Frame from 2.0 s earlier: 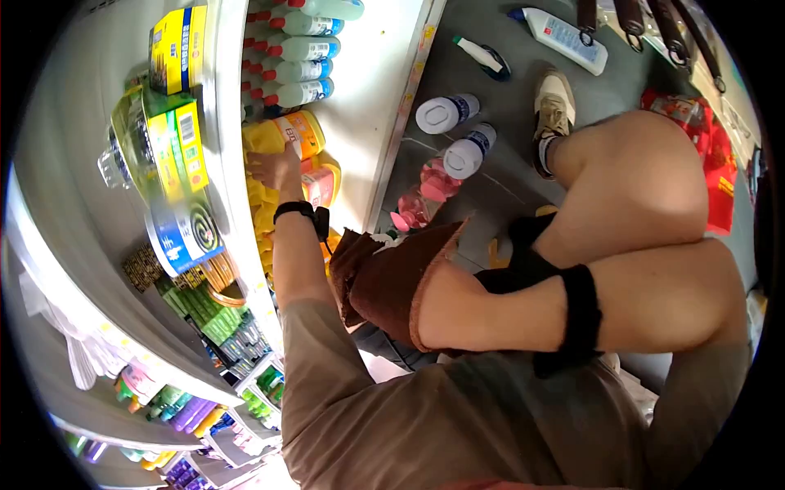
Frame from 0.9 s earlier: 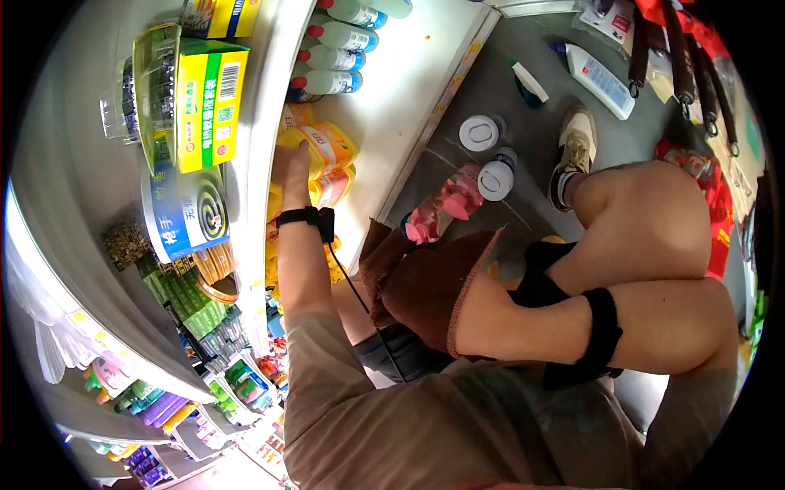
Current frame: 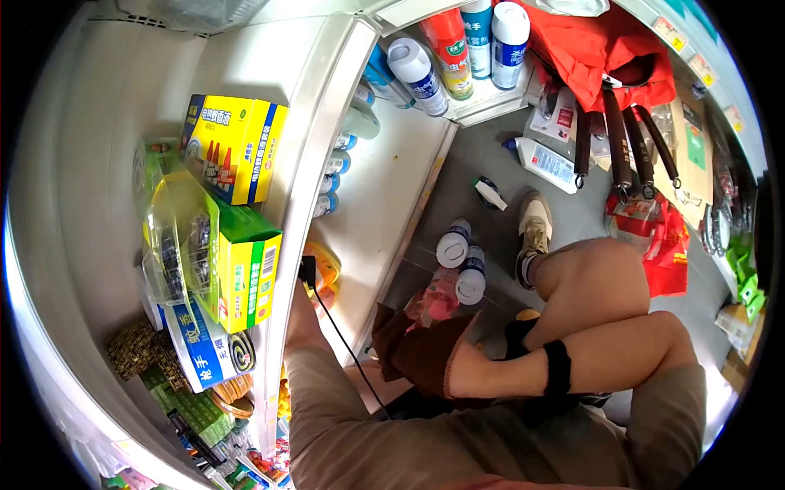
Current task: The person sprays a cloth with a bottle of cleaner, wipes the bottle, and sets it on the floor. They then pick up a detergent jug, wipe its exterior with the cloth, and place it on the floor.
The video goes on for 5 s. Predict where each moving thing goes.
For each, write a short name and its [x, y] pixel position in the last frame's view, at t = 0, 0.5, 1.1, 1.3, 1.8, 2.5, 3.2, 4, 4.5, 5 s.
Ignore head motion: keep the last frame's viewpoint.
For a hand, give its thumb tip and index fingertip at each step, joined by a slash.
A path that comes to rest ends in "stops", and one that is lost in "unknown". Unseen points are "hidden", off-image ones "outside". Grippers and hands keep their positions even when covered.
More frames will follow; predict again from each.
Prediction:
brown cloth: [415, 350] [410, 350] [395, 355] [392, 359] [419, 367] [435, 430] [347, 475] [377, 431] [347, 435] [366, 455]
blue spray bottle with white and green trigger: hidden hidden hidden [295, 240] [339, 303] [406, 465] [372, 453] [387, 429] [366, 440] [364, 435]
left hand: [281, 236]/[262, 246] [277, 240]/[263, 248] [262, 258]/[257, 261] [258, 257]/[255, 255] [294, 301]/[304, 289] [415, 474]/[398, 443] [374, 454]/[367, 445] [396, 422]/[370, 415] [367, 437]/[361, 434] [374, 433]/[361, 427]
right hand: [410, 360]/[401, 348] [419, 366]/[404, 336] [401, 370]/[395, 351] [394, 371]/[385, 352] [413, 374]/[406, 361] [413, 439]/[375, 403] [343, 470]/[329, 468] [371, 432]/[359, 433] [328, 425]/[303, 419] [355, 450]/[328, 448]

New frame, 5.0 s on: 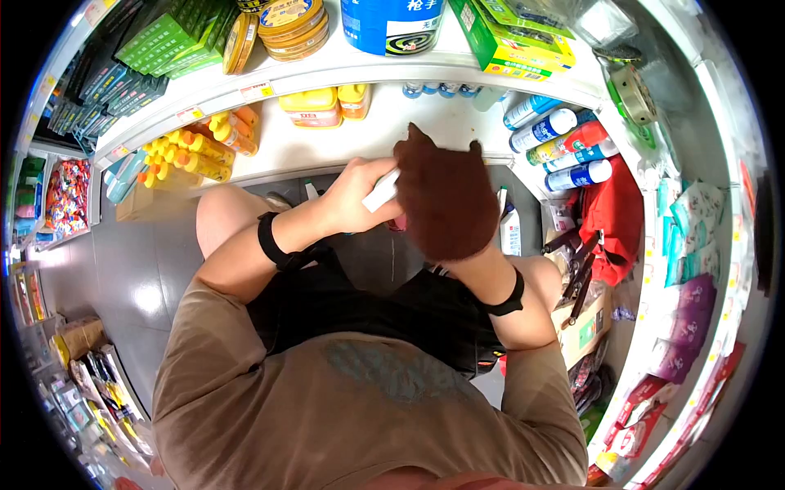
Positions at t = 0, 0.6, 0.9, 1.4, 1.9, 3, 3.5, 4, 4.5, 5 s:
brown cloth: [446, 196] [445, 192] [513, 158] [457, 197] [459, 193] [450, 193] [455, 194] [453, 190] [446, 203] [433, 227]
blue spray bottle with white and green trigger: [383, 198] [379, 206] [376, 204] [385, 202] [390, 198] [387, 201] [350, 190] [329, 187] [328, 195] [326, 196]
left hand: [406, 202]/[405, 186] [405, 199]/[404, 178] [395, 198]/[396, 188] [407, 204]/[406, 190] [405, 201]/[402, 180] [402, 214]/[393, 183] [394, 209]/[384, 186] [371, 196]/[377, 182] [380, 214]/[387, 199] [382, 218]/[388, 200]
right hand: [411, 189]/[402, 157] [417, 186]/[408, 164] [486, 148]/[498, 122] [419, 201]/[417, 181] [425, 202]/[420, 174] [412, 194]/[407, 172] [414, 200]/[409, 185] [417, 199]/[408, 187] [423, 212]/[413, 198] [408, 230]/[404, 220]

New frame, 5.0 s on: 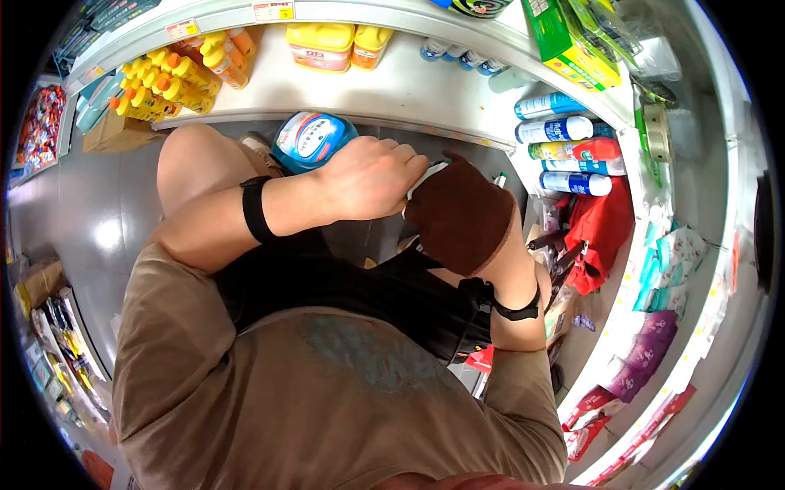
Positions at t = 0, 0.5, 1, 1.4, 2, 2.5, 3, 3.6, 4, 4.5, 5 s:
brown cloth: [461, 216] [529, 195] [450, 210] [463, 207] [456, 187] [439, 185] [461, 185] [456, 176] [451, 181] [441, 158] [457, 178]
blue spray bottle with white and green trigger: [334, 151] [337, 154] [328, 156] [326, 162] [373, 180] [389, 215] [394, 211] [386, 216] [381, 220] [388, 215] [386, 215]
left hand: [395, 189]/[407, 171] [391, 184]/[401, 169] [390, 193]/[397, 174] [404, 206]/[404, 163] [429, 166]/[403, 124] [400, 89]/[436, 109] [422, 107]/[446, 117] [410, 117]/[435, 131] [401, 104]/[421, 119] [414, 111]/[433, 130] [410, 122]/[430, 137]
right hand: [430, 212]/[429, 201] [506, 178]/[517, 150] [422, 204]/[434, 195] [437, 223]/[429, 202] [404, 185]/[420, 151] [406, 178]/[402, 157] [423, 179]/[427, 149] [421, 166]/[426, 148] [422, 177]/[427, 162] [410, 155]/[409, 146] [428, 169]/[429, 152]

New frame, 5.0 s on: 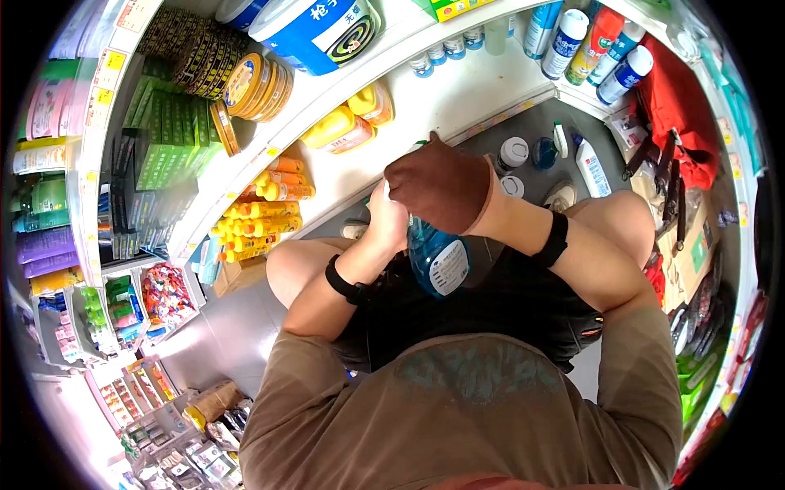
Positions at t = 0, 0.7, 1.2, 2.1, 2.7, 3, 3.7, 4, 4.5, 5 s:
brown cloth: [442, 185] [450, 193] [453, 188] [480, 179] [441, 211] [461, 197] [476, 172] [470, 181] [454, 212] [463, 206]
blue spray bottle with white and green trigger: [430, 243] [426, 244] [430, 245] [423, 238] [423, 256] [419, 245] [407, 247] [407, 247] [413, 238] [393, 224]
left hand: [396, 162]/[427, 157] [381, 155]/[422, 158] [383, 162]/[423, 157] [382, 165]/[422, 184] [385, 159]/[425, 160] [381, 162]/[421, 169] [370, 163]/[400, 192] [371, 161]/[404, 190] [368, 152]/[403, 163] [343, 139]/[364, 154]
right hand: [412, 196]/[399, 184] [418, 187]/[406, 175] [415, 192]/[413, 187] [439, 203]/[426, 180] [411, 210]/[407, 206] [425, 215]/[412, 199] [444, 168]/[439, 138] [434, 193]/[415, 170] [418, 219]/[402, 203] [428, 223]/[411, 201]

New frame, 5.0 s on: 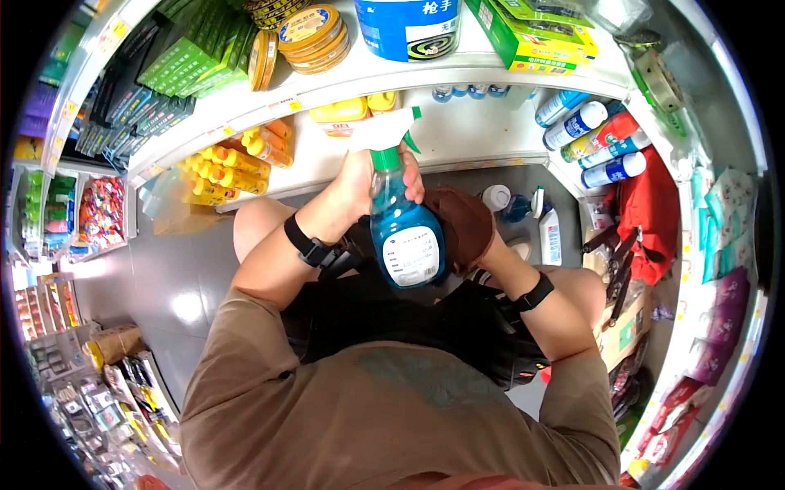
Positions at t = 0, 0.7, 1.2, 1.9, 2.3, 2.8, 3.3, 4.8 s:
brown cloth: [464, 227] [441, 219] [500, 196] [503, 187] [603, 179] [580, 158] [614, 177] [522, 183]
blue spray bottle with white and green trigger: [401, 219] [401, 217] [465, 183] [458, 177] [436, 158] [424, 135] [475, 168] [477, 179]
left hand: [386, 125]/[403, 147] [371, 117]/[403, 136] [423, 175]/[432, 169] [433, 161]/[472, 196] [430, 164]/[461, 167] [396, 161]/[420, 152] [456, 231]/[467, 165] [474, 239]/[462, 182]
right hand: [427, 231]/[420, 205] [401, 195]/[392, 200] [459, 172]/[453, 161] [477, 173]/[487, 156] [578, 150]/[583, 136] [570, 139]/[572, 115] [565, 154]/[583, 129] [492, 182]/[503, 164]

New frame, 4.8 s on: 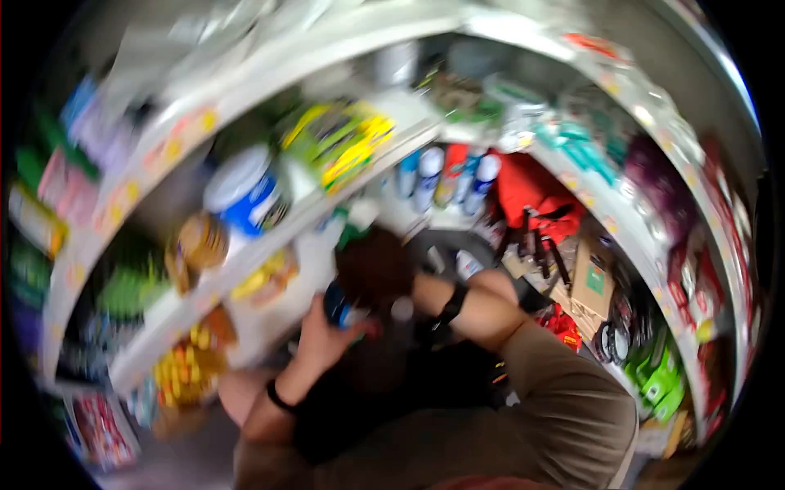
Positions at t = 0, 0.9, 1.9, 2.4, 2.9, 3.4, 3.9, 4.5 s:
brown cloth: [374, 269] [347, 286] [372, 269] [387, 278] [390, 330] [390, 311] [396, 313] [374, 327]
blue spray bottle with white and green trigger: [343, 288] [329, 302] [336, 266] [343, 264] [336, 292] [335, 289] [351, 325] [331, 329]
left hand: [367, 325]/[337, 295] [342, 324]/[313, 304] [335, 309]/[325, 294] [350, 319]/[311, 279] [347, 307]/[298, 277] [334, 304]/[298, 280] [347, 304]/[331, 302] [321, 309]/[302, 307]
right hand: [355, 283]/[353, 267] [320, 295]/[323, 287] [338, 268]/[338, 266] [357, 256]/[342, 253] [356, 288]/[339, 290] [355, 322]/[353, 290] [362, 320]/[365, 284] [336, 333]/[332, 293]

